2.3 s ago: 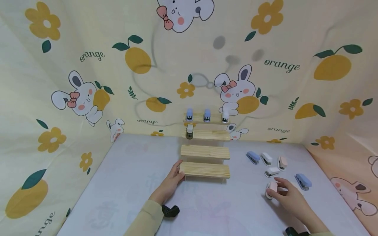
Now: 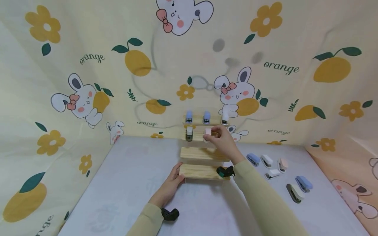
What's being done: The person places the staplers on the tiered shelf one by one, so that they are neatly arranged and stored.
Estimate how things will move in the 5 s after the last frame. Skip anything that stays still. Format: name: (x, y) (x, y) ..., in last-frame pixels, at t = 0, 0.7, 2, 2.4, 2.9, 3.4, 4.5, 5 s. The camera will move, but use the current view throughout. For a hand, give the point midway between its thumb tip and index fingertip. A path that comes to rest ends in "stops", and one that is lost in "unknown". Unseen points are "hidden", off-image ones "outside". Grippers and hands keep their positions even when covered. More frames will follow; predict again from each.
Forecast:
blue mini stapler: (253, 159) (253, 159) (253, 159) (253, 159) (253, 159) (253, 158) (252, 156) (243, 141)
right hand: (211, 133) (211, 136) (235, 141) (249, 147) (253, 152) (254, 155) (257, 157) (249, 142)

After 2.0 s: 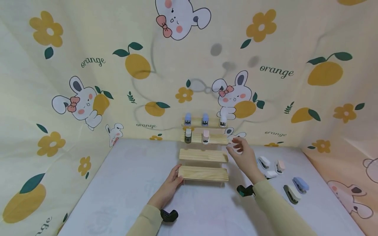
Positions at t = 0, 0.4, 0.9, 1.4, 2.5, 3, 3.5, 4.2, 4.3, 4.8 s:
blue mini stapler: (250, 160) (250, 160) (250, 160) (250, 160) (249, 157) (240, 143) (227, 137) (225, 138) stops
right hand: (233, 143) (246, 149) (251, 154) (252, 157) (255, 159) (246, 144) (233, 138) (227, 138) stops

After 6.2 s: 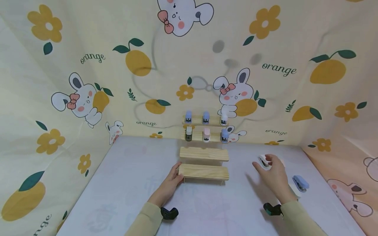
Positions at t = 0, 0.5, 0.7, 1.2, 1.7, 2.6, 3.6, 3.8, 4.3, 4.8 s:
white mini stapler: (271, 173) (271, 173) (271, 173) (271, 172) (269, 172) (258, 164) (216, 158) (207, 156) (193, 152) (188, 150)
right hand: (263, 159) (276, 168) (277, 171) (275, 175) (271, 175) (258, 163) (218, 158) (209, 156) (195, 153) (191, 151)

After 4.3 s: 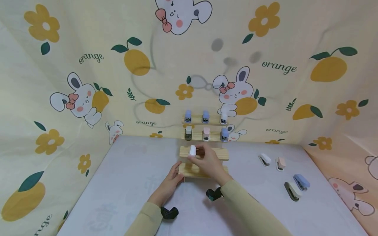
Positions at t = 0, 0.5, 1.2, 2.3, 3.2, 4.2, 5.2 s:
right hand: (195, 152) (191, 150) (191, 152) (191, 153) (236, 167) (286, 181) (292, 185)

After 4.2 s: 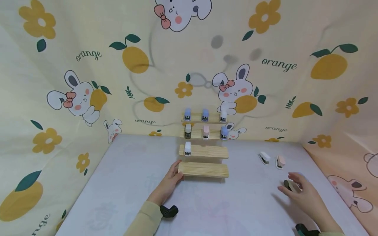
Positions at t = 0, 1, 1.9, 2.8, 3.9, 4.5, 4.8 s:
cream and olive stapler: (291, 187) (291, 188) (291, 189) (289, 189) (287, 188) (275, 181) (266, 171)
right hand: (286, 179) (291, 183) (293, 183) (291, 182) (288, 185) (277, 179) (267, 169)

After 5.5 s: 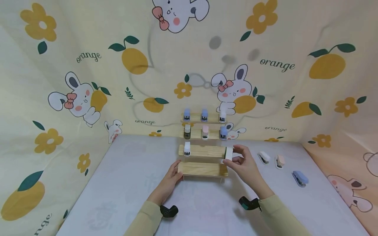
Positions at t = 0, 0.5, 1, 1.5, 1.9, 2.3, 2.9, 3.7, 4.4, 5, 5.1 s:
cream and olive stapler: (228, 155) (208, 149) (206, 149) stops
right hand: (232, 153) (213, 150) (211, 149) (210, 148) (210, 152) (209, 151) (209, 152) (227, 155) (258, 155) (267, 154) (266, 155)

